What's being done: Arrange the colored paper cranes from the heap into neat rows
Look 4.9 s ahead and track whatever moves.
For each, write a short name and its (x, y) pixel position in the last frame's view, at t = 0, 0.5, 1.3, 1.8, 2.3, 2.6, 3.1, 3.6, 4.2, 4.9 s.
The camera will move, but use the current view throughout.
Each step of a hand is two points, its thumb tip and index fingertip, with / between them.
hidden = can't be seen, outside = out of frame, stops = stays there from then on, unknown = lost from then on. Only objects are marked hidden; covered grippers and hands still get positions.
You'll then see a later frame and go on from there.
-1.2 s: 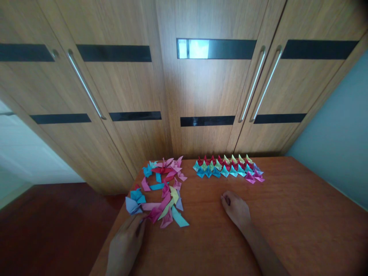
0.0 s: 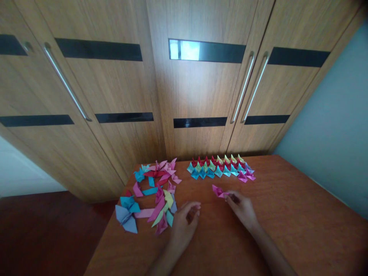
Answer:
magenta paper crane: (220, 192) (236, 179) stops
magenta paper crane: (159, 193) (159, 193) (159, 193) (159, 193) (159, 193) (160, 194) (163, 189) (203, 206) (204, 208) (219, 187)
left hand: (197, 212)/(201, 206) (201, 216)/(206, 215) (202, 219)/(207, 216) (187, 208)/(192, 205) (156, 200)/(157, 198) (158, 201)/(159, 198) (158, 194)/(161, 189) (194, 206)/(202, 202) (198, 211)/(202, 209) (197, 212)/(202, 209)
right hand: (226, 196)/(225, 196) (239, 185)/(240, 186) (232, 187)/(234, 191) (217, 193)/(219, 198) (218, 195)/(219, 199) (218, 195)/(219, 199) (217, 195)/(218, 199) (211, 205)/(209, 202) (209, 206)/(206, 206) (225, 192)/(225, 192)

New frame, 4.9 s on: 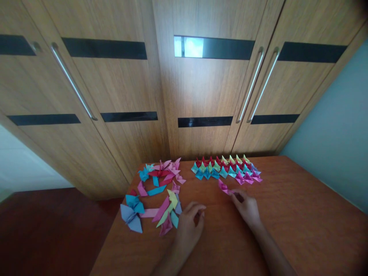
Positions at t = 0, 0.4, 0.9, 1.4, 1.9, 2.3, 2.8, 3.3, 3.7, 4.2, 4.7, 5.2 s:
magenta paper crane: (224, 188) (234, 180) stops
dusty pink paper crane: (166, 226) (166, 226) (166, 226) (166, 226) (166, 226) (166, 226) (166, 226) (167, 229) (168, 230) (196, 203) (224, 182) (223, 179)
left hand: (202, 213)/(208, 210) (205, 218)/(212, 217) (205, 219)/(212, 218) (205, 219)/(213, 218) (201, 217)/(209, 214) (179, 212)/(184, 206) (161, 234)/(164, 227) (163, 239)/(168, 229) (166, 244)/(170, 237) (192, 215)/(197, 212) (224, 191)/(229, 188) (224, 185)/(226, 185)
right hand: (231, 193)/(230, 193) (236, 186)/(239, 189) (235, 185)/(237, 187) (235, 188)/(237, 190) (216, 197)/(217, 204) (217, 199)/(217, 205) (217, 199)/(218, 207) (217, 199)/(218, 206) (217, 199)/(218, 206) (219, 198)/(219, 205) (230, 196)/(230, 200) (230, 196)/(230, 200)

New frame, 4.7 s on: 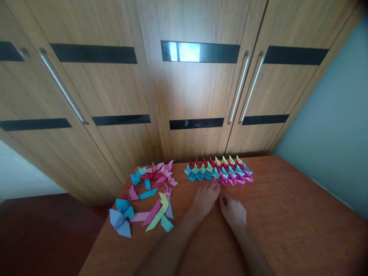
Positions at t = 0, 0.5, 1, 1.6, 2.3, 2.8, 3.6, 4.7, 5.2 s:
pink paper crane: (167, 190) (167, 190) (167, 190) (167, 190) (167, 190) (167, 190) (167, 190) (196, 208) (198, 202)
left hand: (215, 192)/(220, 189) (215, 187)/(218, 187) (213, 187)/(217, 185) (169, 204)/(174, 201) (155, 214)/(159, 211) (157, 208)/(161, 203) (162, 189)/(170, 187) (188, 214)/(195, 210) (192, 207)/(198, 204)
right hand: (222, 198)/(222, 202) (222, 198)/(222, 202) (222, 198)/(222, 202) (219, 190)/(221, 191) (218, 187)/(220, 188) (211, 196)/(213, 199) (207, 199)/(208, 204) (202, 201)/(201, 208) (210, 196)/(207, 198)

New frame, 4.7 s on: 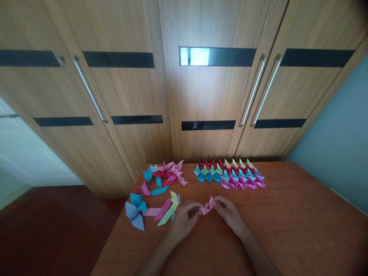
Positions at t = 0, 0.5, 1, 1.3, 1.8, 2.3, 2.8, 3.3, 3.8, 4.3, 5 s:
pink paper crane: (206, 207) (208, 201) (216, 185) stops
pink paper crane: (178, 173) (178, 173) (178, 173) (178, 173) (178, 173) (178, 173) (179, 172) (177, 171) (201, 198) (207, 206) (207, 189)
left hand: (199, 213)/(206, 209) (203, 206)/(209, 204) (216, 188)/(218, 190) (217, 186)/(219, 187) (213, 189)/(216, 187) (187, 183)/(187, 180) (182, 174)/(182, 171) (179, 173)/(179, 173) (192, 196)/(196, 193) (201, 207)/(203, 204) (205, 195)/(209, 196)
right hand: (213, 201)/(211, 208) (220, 197)/(216, 199) (223, 199)/(220, 200) (223, 199)/(220, 200) (222, 199)/(219, 200) (222, 199)/(219, 200) (222, 199)/(219, 201) (222, 199)/(219, 200) (218, 196)/(214, 196) (214, 202)/(212, 202) (226, 195)/(223, 193)

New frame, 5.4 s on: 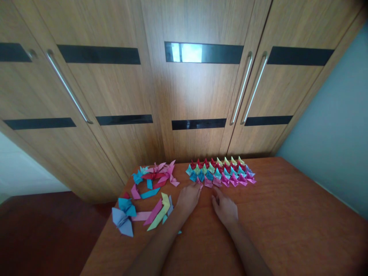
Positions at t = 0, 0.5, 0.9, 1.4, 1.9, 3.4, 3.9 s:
light pink paper crane: (174, 182) (174, 182) (174, 182) (174, 181) (188, 193) (189, 191) (190, 183)
left hand: (200, 188)/(201, 189) (201, 188)/(203, 187) (194, 188)/(195, 185) (179, 185)/(178, 186) (182, 195)/(187, 193) (188, 196)/(191, 196) (191, 188)/(193, 189)
right hand: (215, 197)/(214, 187) (215, 197)/(213, 187) (215, 198)/(213, 191) (214, 199)/(211, 196) (208, 197)/(205, 197) (206, 203)/(203, 202) (204, 205)/(202, 204)

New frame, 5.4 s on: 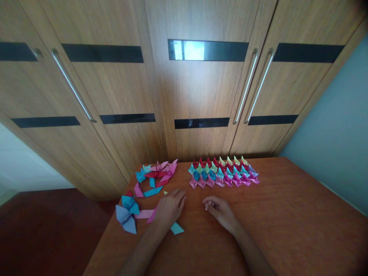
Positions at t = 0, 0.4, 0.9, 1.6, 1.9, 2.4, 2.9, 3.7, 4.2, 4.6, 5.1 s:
lavender paper crane: (126, 219) (126, 219) (126, 219) (121, 221) (126, 222) (125, 230) (181, 205) (197, 213) (198, 210) (197, 204) (196, 203)
mint green paper crane: (177, 228) (177, 228) (172, 228) (171, 215) (171, 215) (171, 217) (171, 217) hidden hidden hidden hidden
left hand: (182, 197)/(185, 194) (159, 218)/(164, 214) (162, 222)/(167, 218) (112, 214)/(108, 207) (122, 216)/(121, 209) (120, 226)/(121, 219) (174, 202)/(175, 197) (194, 218)/(194, 221) (188, 211)/(188, 213) (183, 204)/(182, 208) (189, 203)/(190, 210)
right hand: (207, 205)/(203, 204) (203, 207)/(200, 209) (181, 236)/(180, 226) (182, 219)/(178, 213) (182, 218)/(178, 214) (184, 214)/(180, 210) (185, 220)/(184, 206) (200, 212)/(200, 218) (209, 207)/(208, 211) (214, 202)/(216, 209) (214, 201)/(214, 201)

